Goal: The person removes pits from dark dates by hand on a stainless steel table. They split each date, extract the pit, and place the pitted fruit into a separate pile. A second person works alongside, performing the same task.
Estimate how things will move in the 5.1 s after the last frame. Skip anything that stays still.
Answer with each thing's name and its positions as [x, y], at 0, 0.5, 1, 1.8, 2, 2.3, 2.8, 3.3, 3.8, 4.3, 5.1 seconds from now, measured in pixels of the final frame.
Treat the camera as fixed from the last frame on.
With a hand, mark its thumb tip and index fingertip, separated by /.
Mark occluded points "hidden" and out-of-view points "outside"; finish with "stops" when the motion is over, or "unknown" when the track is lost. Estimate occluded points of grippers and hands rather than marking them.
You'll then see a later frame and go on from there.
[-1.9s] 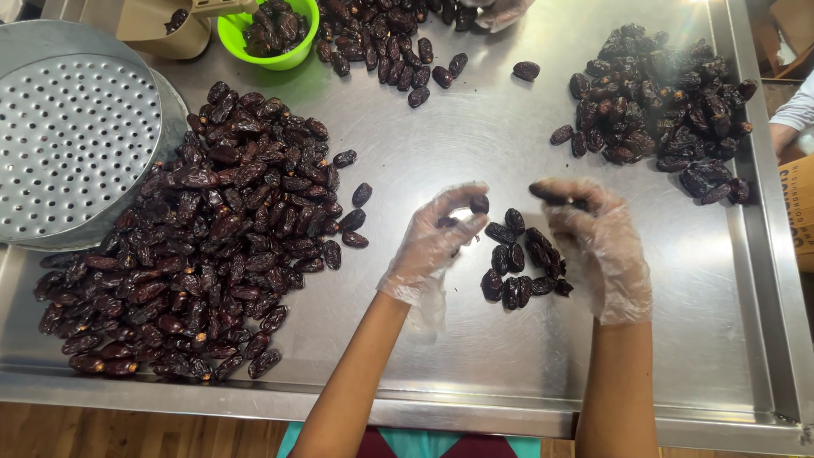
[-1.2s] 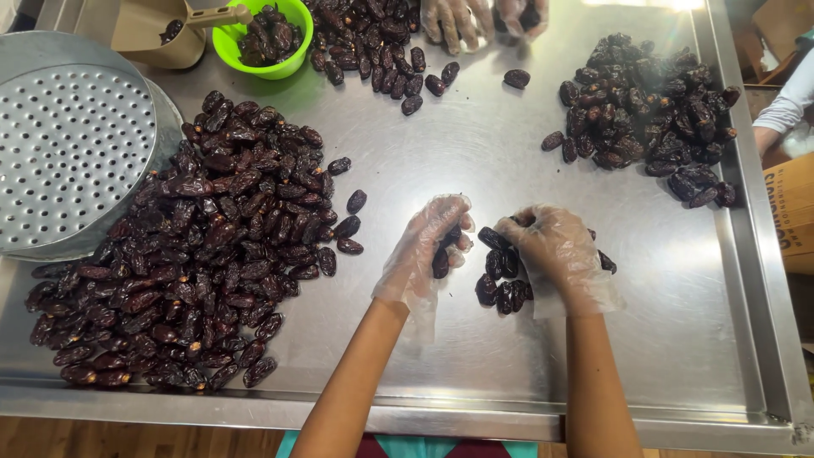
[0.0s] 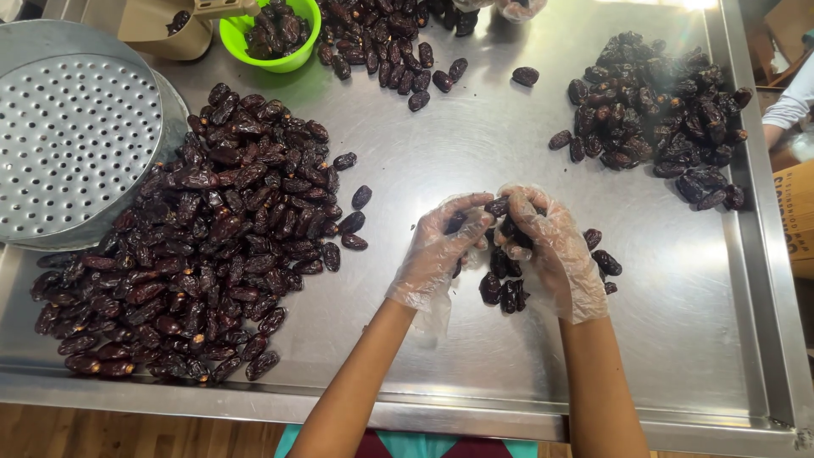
handful of dark dates: [455, 225] [456, 224] [401, 192] [421, 197] [439, 217] [456, 233] [473, 232] [493, 232] [464, 246] [474, 238] [477, 235]
handful of dark dates: [511, 221] [514, 221] [536, 218] [501, 227] [493, 229] [535, 214] [570, 210] [531, 252] [527, 230] [520, 219] [530, 225]
left hand: [492, 212]/[489, 196] [490, 209]/[490, 199] [402, 173]/[404, 176] [447, 191]/[446, 173] [468, 212]/[466, 202] [488, 227]/[484, 220] [508, 269]/[496, 244] [509, 239]/[509, 216] [489, 212]/[491, 188] [507, 218]/[501, 219] [509, 225]/[509, 209]
right hand: [510, 197]/[500, 197] [527, 213]/[512, 192] [513, 189]/[514, 191] [474, 234]/[490, 216] [478, 238]/[482, 224] [506, 218]/[502, 199] [559, 182]/[562, 188] [502, 277]/[513, 263] [521, 211]/[520, 209] [519, 201]/[523, 201] [535, 186]/[522, 209]

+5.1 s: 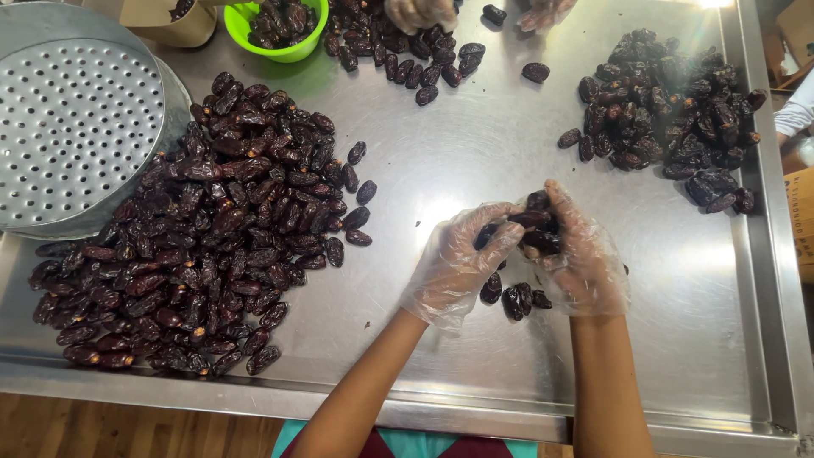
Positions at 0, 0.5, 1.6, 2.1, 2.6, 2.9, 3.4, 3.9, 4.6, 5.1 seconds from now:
handful of dark dates: [488, 234] [468, 239] [475, 256] [473, 243] [471, 241] [492, 249] [484, 237] [293, 189] hidden hidden
dark date: hidden hidden hidden hidden hidden hidden hidden [485, 262] [489, 252] [542, 203]
left hand: [522, 225]/[522, 208] [483, 201]/[486, 193] [502, 216]/[511, 209] [486, 198]/[496, 199] [471, 199]/[490, 194] [485, 205]/[495, 216] [467, 202]/[490, 202] [248, 166]/[249, 155] [237, 151]/[190, 148] [497, 287]/[507, 253]
right hand: [547, 185]/[532, 208] [557, 184]/[533, 207] [515, 252]/[530, 208] [526, 198]/[524, 202] [470, 246]/[471, 236] [484, 232]/[479, 221] [540, 211]/[540, 196] [643, 212]/[649, 214] [473, 267]/[481, 252] [549, 199]/[539, 172]

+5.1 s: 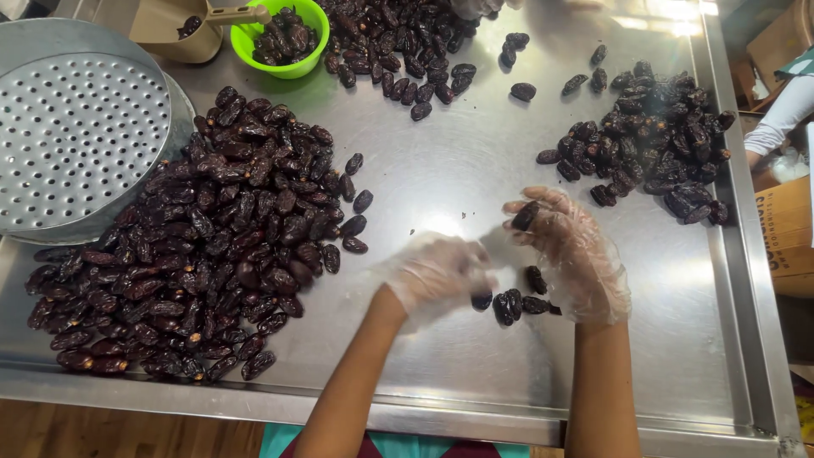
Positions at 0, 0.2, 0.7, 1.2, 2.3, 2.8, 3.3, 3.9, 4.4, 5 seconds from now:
dark date: [481, 299] [486, 299] [474, 222] [468, 207] [453, 229] [456, 230] [369, 204] hidden hidden hidden
few dark dates: hidden hidden hidden [540, 251] [535, 239] [541, 241] [546, 237] [531, 238] [534, 244] [525, 222]
left hand: [485, 297]/[494, 265] [489, 320]/[496, 293] [490, 235]/[483, 208] [468, 206]/[465, 192] [456, 189]/[454, 239] [458, 192]/[454, 253] [391, 195]/[386, 213] [424, 197]/[434, 194] [376, 167]/[379, 158] [348, 105]/[343, 123]
right hand: [531, 214]/[521, 190] [542, 213]/[535, 183] [513, 277]/[514, 262] [509, 269]/[521, 260] [547, 194]/[527, 229] [547, 193]/[531, 238] [553, 191]/[540, 230] [539, 190]/[517, 233] [537, 204]/[518, 201] [561, 178]/[520, 185]

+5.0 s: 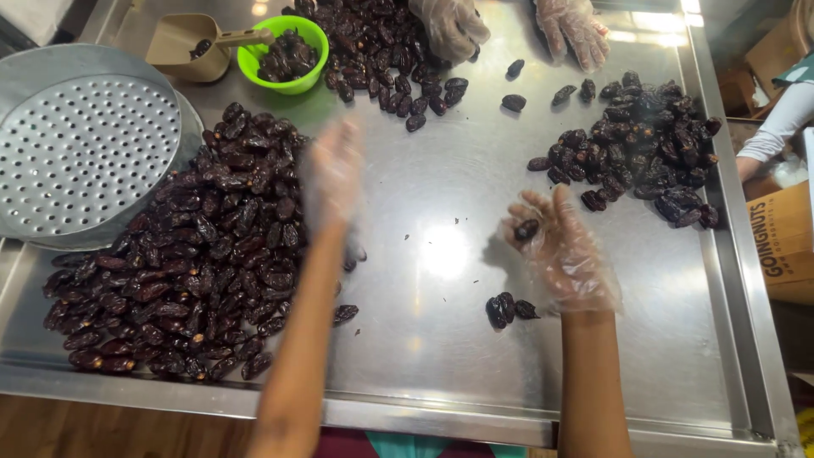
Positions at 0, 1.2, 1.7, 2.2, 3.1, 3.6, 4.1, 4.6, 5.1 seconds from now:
few dark dates: [525, 230] [360, 156] hidden hidden hidden hidden hidden hidden hidden
bunch of dark dates: hidden [576, 158] [576, 158] [576, 158] [576, 162] [555, 221] [546, 203] stops
left hand: [353, 118]/[350, 135] [358, 161]/[366, 160] [334, 118]/[336, 132] [510, 271]/[516, 245] [513, 277]/[519, 255] [468, 203]/[492, 230] [469, 236]/[475, 240] [454, 241]/[460, 248] [459, 235]/[486, 237]
right hand: [560, 188]/[522, 195] [613, 191]/[556, 191] [648, 191]/[617, 197] [540, 242]/[544, 246] [555, 175]/[581, 165] [548, 216]/[570, 221] [594, 242]/[606, 211] [629, 222]/[624, 218] [575, 256]/[555, 223]

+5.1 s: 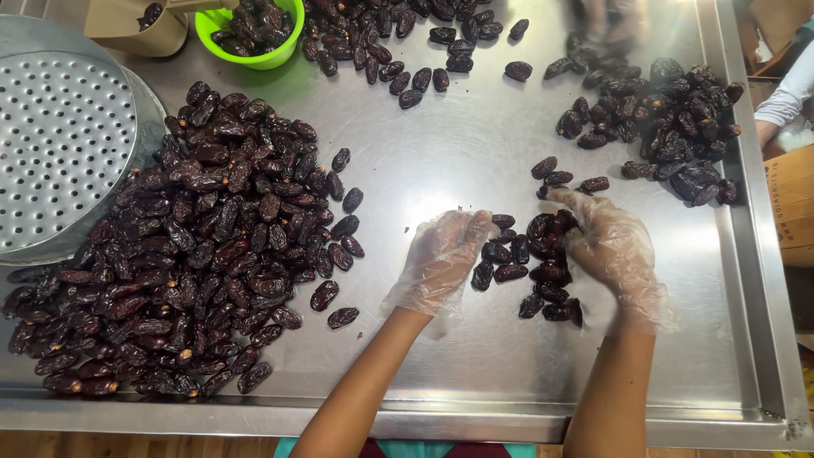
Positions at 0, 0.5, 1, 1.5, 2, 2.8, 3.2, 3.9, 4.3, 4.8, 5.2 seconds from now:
dark date: hidden hidden hidden hidden [500, 259] [498, 242] [504, 233] [529, 194] [524, 197] [449, 200] hidden
left hand: [449, 219]/[479, 221] [478, 207]/[476, 206] [501, 216]/[492, 196] [433, 180]/[453, 195] [485, 204]/[490, 204] [473, 200]/[464, 201] [477, 201]/[473, 199] [492, 212]/[491, 195] [495, 214]/[494, 191] [471, 199]/[460, 181] [258, 147]/[204, 139]
right hand: [573, 236]/[551, 201] [508, 232]/[491, 213] [508, 211]/[506, 205] [499, 237]/[488, 230] [530, 228]/[516, 212] [498, 243]/[505, 242] [493, 241]/[504, 225] [542, 201]/[523, 175] [527, 206]/[519, 178] [485, 219]/[493, 192] [590, 181]/[593, 170]

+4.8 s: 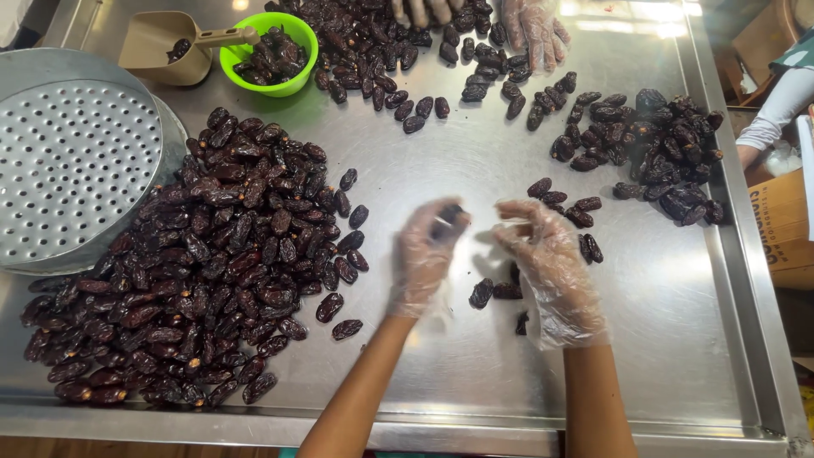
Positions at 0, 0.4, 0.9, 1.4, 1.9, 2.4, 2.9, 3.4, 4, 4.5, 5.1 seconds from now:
dark date: hidden hidden hidden [516, 248] [504, 243] [484, 228] [474, 226] [469, 226] [472, 232] [472, 263] hidden
left hand: [467, 218]/[457, 202] [272, 170]/[225, 163] [476, 246]/[491, 237] [520, 266]/[512, 244] [507, 249]/[502, 222] [485, 229]/[481, 202] [462, 218]/[467, 216] [458, 211]/[472, 220] [459, 211]/[474, 229] [479, 232]/[490, 245] [308, 181]/[290, 178]
right hand: [481, 237]/[487, 212] [579, 202]/[581, 192] [554, 261]/[550, 247] [529, 252]/[527, 236] [504, 257]/[507, 239] [551, 214]/[540, 202] [624, 190]/[613, 216] [540, 247]/[546, 233] [553, 210]/[524, 223] [590, 219]/[516, 226] [626, 200]/[627, 208]

